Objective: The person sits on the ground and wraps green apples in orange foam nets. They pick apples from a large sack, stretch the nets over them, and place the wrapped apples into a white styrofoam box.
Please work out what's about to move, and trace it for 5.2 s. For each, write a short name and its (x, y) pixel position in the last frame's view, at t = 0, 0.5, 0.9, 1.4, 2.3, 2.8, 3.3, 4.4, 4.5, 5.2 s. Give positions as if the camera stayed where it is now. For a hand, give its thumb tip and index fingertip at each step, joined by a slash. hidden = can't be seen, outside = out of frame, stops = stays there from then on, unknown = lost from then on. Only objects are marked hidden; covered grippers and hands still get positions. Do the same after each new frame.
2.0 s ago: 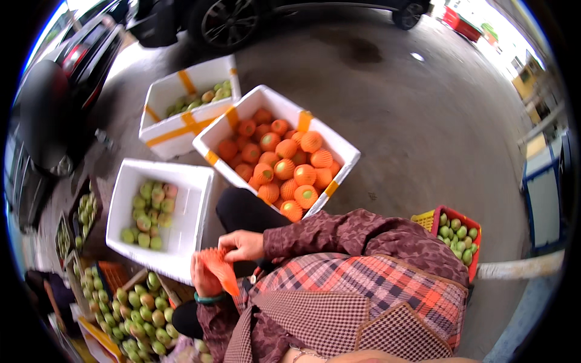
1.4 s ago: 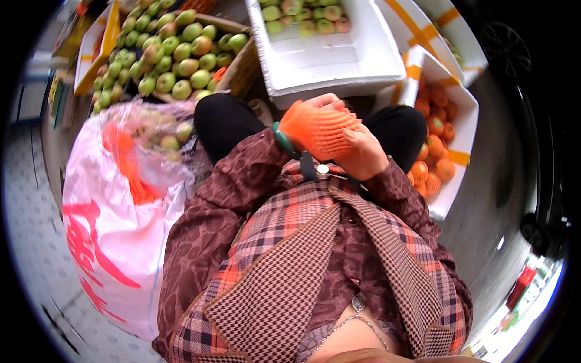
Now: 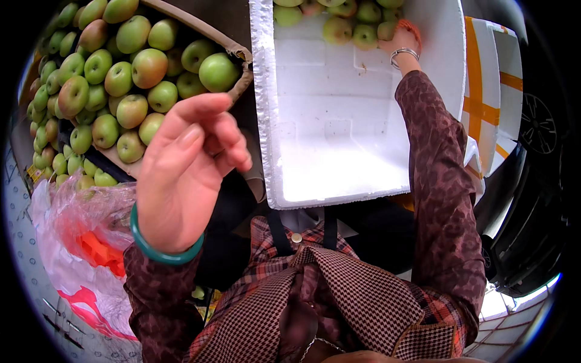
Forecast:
orange foam net: (410, 30) (338, 103) (332, 238) (305, 317) (311, 304) (311, 285) (322, 275) (419, 218) (417, 215) hidden
green apple: (365, 36) (312, 90) (320, 154) (324, 263) (318, 223) (315, 214) (326, 204) (418, 200) (416, 199) hidden
left hand: (184, 131)/(222, 93) (267, 160)/(264, 97) (284, 234)/(307, 188) (286, 306)/(315, 305) (295, 316)/(312, 299) (290, 275)/(323, 256) (296, 290)/(318, 264) (221, 249)/(229, 207) (207, 248)/(214, 207) (143, 123)/(130, 110)
right hand: (379, 41)/(396, 31) (299, 161)/(308, 88) (288, 244)/(308, 229) (322, 345)/(309, 309) (304, 306)/(329, 292) (316, 300)/(324, 291) (356, 266)/(342, 261) (436, 222)/(433, 212) (431, 220)/(426, 210) (423, 236)/(430, 225)

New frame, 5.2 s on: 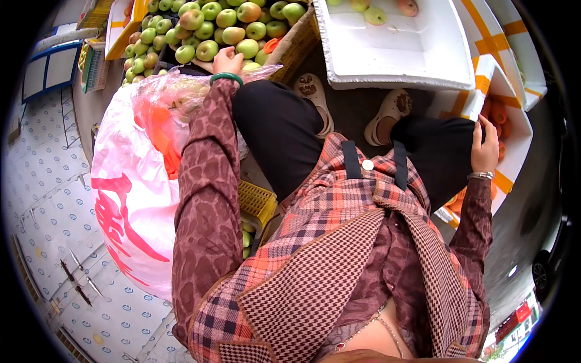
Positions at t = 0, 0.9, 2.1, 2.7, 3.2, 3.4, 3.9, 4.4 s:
orange foam net: (271, 44) (277, 23) (378, 157) (365, 148) (414, 94) (485, 105) (494, 133) (410, 58)
green apple with a blush: (233, 35) (233, 35) (233, 35) (233, 35) (233, 35) (233, 35) (237, 43) (320, 38)
left hand: (242, 52)/(231, 46) (258, 28)/(253, 22) (372, 144)/(376, 130) (375, 110)/(384, 111) (355, 76)/(362, 65) (261, 36)/(251, 31) (249, 44)/(228, 38) (330, 64)/(313, 18)
right hand: (479, 124)/(482, 115) (479, 128)/(483, 119) (382, 133)/(372, 126) (411, 153)/(374, 136) (452, 139)/(429, 80) (453, 130)/(474, 91) (462, 133)/(484, 147) (377, 99)/(399, 42)

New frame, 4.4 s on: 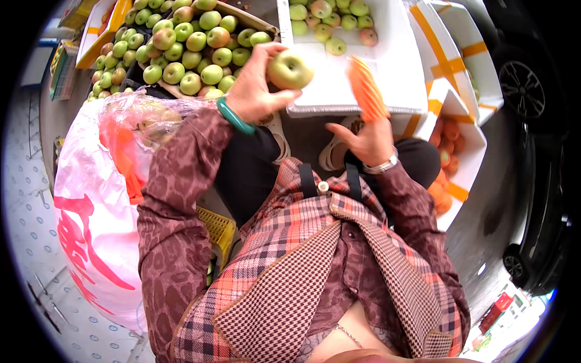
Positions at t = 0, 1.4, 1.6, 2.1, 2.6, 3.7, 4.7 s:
orange foam net: (367, 89) (364, 135) (349, 154) (325, 145) (327, 156) (333, 155) (340, 163)
green apple with a blush: (290, 71) (373, 141) (359, 159) (331, 151) (333, 164) (337, 160) (344, 168)
left hand: (296, 94)/(284, 51) (337, 158)/(337, 147) (333, 129)/(342, 115) (312, 123)/(329, 125) (319, 129)/(343, 132) (325, 138)/(345, 139) (352, 169)/(359, 160)
right hand: (335, 125)/(359, 76) (353, 148)/(378, 106) (336, 166)/(362, 111) (322, 163)/(341, 126) (341, 145)/(342, 140) (339, 138)/(342, 139) (340, 136)/(320, 136)

